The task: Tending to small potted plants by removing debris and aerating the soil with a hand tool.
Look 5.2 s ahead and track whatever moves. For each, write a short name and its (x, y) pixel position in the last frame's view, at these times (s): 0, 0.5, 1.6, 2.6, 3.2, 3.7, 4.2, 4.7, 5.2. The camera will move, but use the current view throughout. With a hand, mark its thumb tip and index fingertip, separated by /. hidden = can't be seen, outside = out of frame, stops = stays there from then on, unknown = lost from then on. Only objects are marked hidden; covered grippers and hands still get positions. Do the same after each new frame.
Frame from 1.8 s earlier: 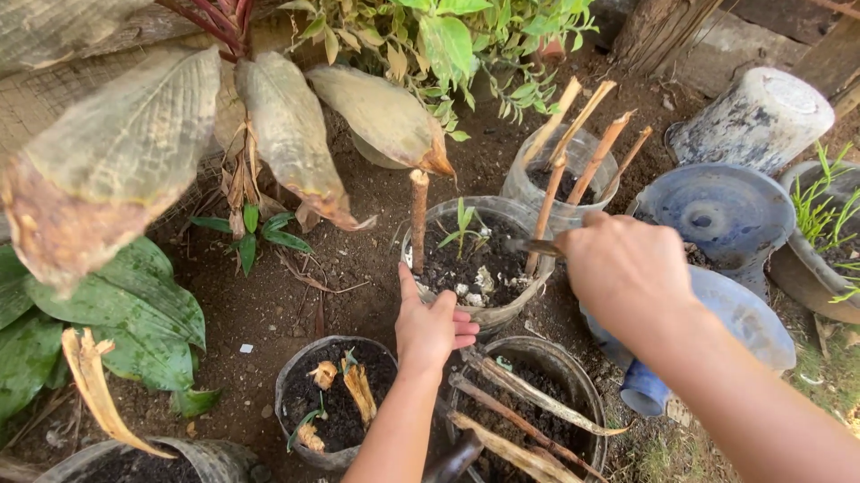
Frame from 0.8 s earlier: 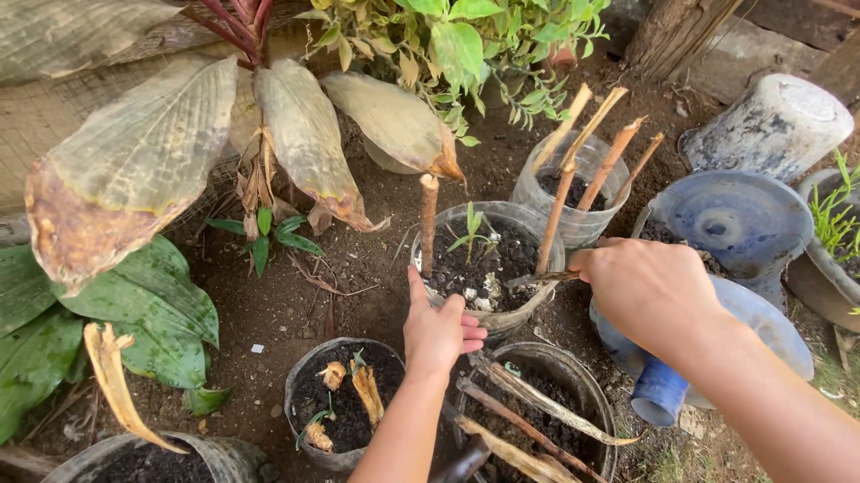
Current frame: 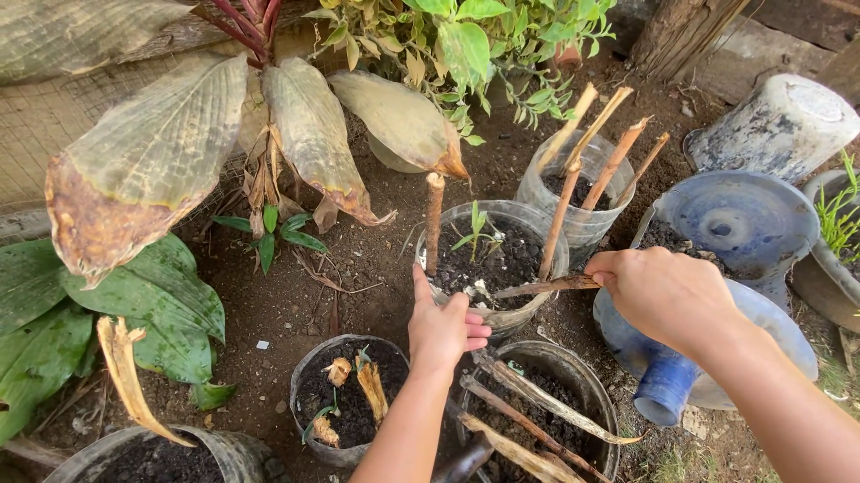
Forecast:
thin brown digging stick: (551, 286) (521, 304) (499, 293) (526, 296) (566, 290) (567, 296) (568, 291) (561, 293) (548, 290)
clump of white debris bits: (478, 291) hidden (441, 296) hidden hidden hidden hidden hidden (374, 318)
left hand: (460, 302)/(412, 271) (457, 300)/(418, 277) (442, 325)/(429, 306) (473, 269)/(463, 270) (459, 284)/(459, 275) (451, 292)/(447, 288) (488, 254)/(481, 252) (385, 196)/(386, 184) (359, 224)/(350, 217)
right hand: (601, 269)/(598, 276) (574, 289)/(562, 302) (557, 296)/(552, 295) (582, 288)/(575, 293) (635, 291)/(630, 289) (635, 298)/(630, 294) (638, 293)/(633, 291) (635, 297)/(635, 297) (612, 301)/(615, 305)

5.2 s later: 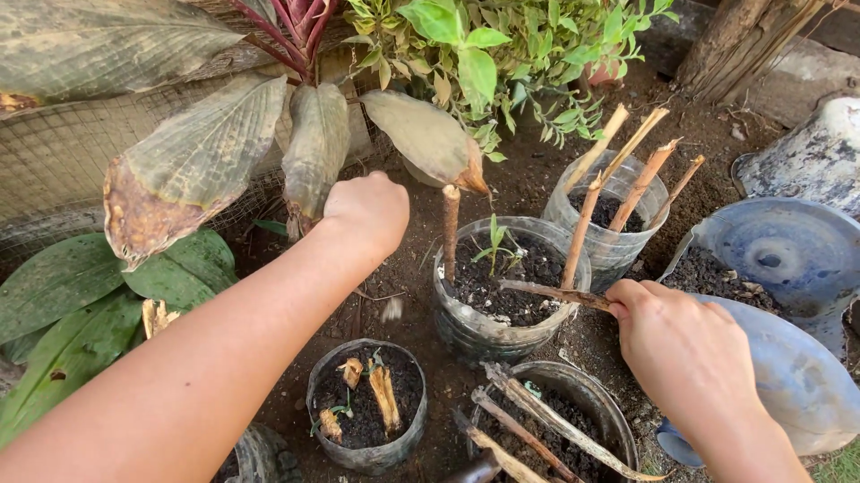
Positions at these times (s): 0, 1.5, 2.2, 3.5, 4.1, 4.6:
thin brown digging stick: (559, 294) (532, 300) (543, 289) (508, 284) (487, 282) (520, 290)
left hand: (381, 220)/(374, 214) (477, 316)/(448, 285) (471, 296)/(430, 273) stops
right hand: (622, 308)/(626, 313) (576, 291)/(569, 295) (585, 281)/(588, 292) (557, 285)/(542, 286) (524, 281)/(524, 291) (569, 277)/(561, 282)

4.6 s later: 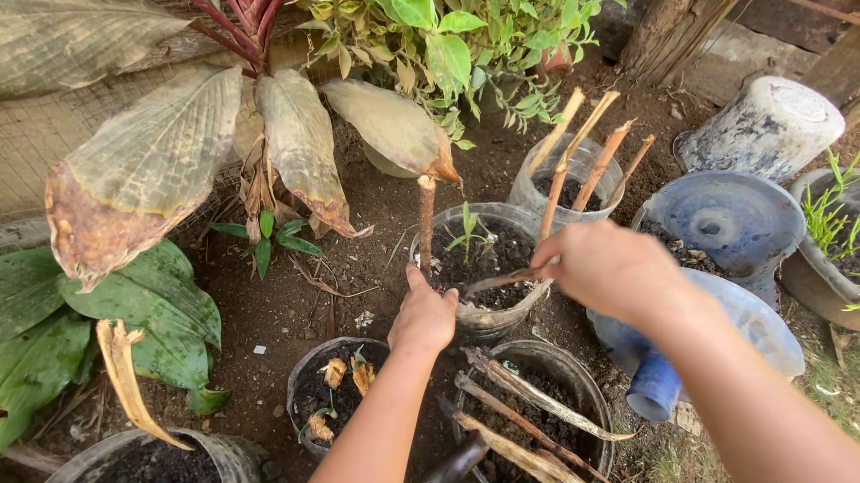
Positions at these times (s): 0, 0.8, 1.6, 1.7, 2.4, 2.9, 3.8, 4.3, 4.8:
thin brown digging stick: (504, 280) (529, 259) (528, 284) (537, 274) (518, 285) (501, 269) (538, 288) (535, 279) (498, 304)
right hand: (553, 263)/(543, 269) (572, 265)/(568, 264) (570, 273)/(582, 285) (581, 264)/(584, 279) (559, 273)/(563, 284) (541, 266)/(540, 273) (574, 271)/(573, 275) (578, 254)/(561, 257) (539, 304)/(532, 306)

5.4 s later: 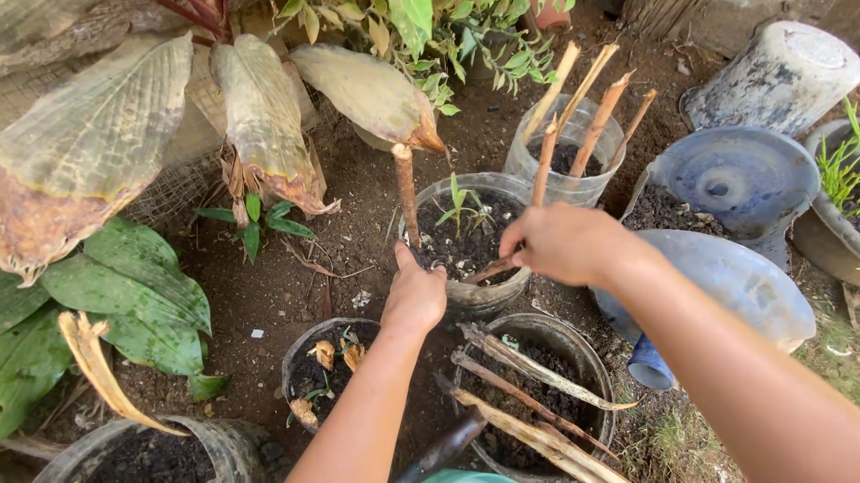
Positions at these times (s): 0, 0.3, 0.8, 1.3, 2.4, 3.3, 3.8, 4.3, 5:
thin brown digging stick: (493, 268) (491, 283) (510, 269) (501, 266) (508, 252) (546, 237) (523, 264) (530, 248) (538, 246)
right hand: (521, 257)/(508, 265) (527, 286)/(515, 288) (555, 257)/(543, 261) (558, 263)/(551, 267) (555, 240)/(562, 243) (582, 210)/(582, 216) (563, 262)/(561, 265) (564, 222)/(570, 231) (585, 245)/(576, 251)

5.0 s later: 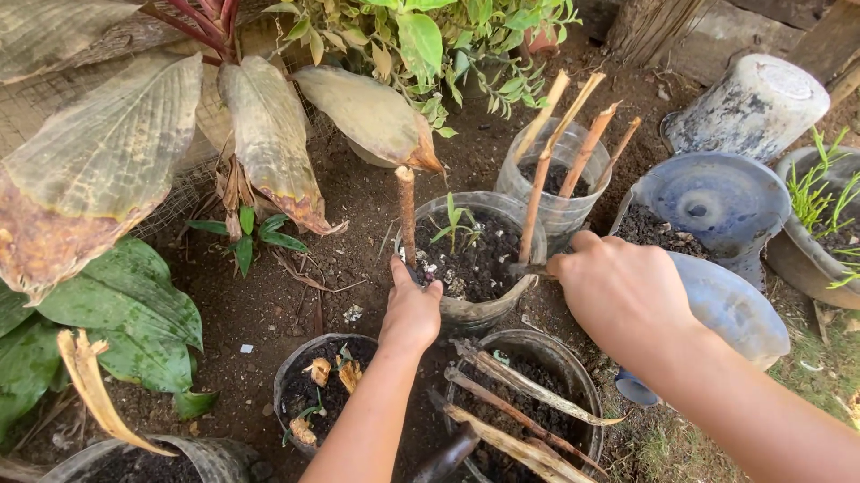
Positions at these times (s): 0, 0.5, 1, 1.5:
thin brown digging stick: (533, 270) (559, 246) (602, 187) (514, 200)
right hand: (579, 269)/(570, 274) (612, 245)/(614, 243) (660, 177)/(664, 183) (573, 188)/(574, 193)

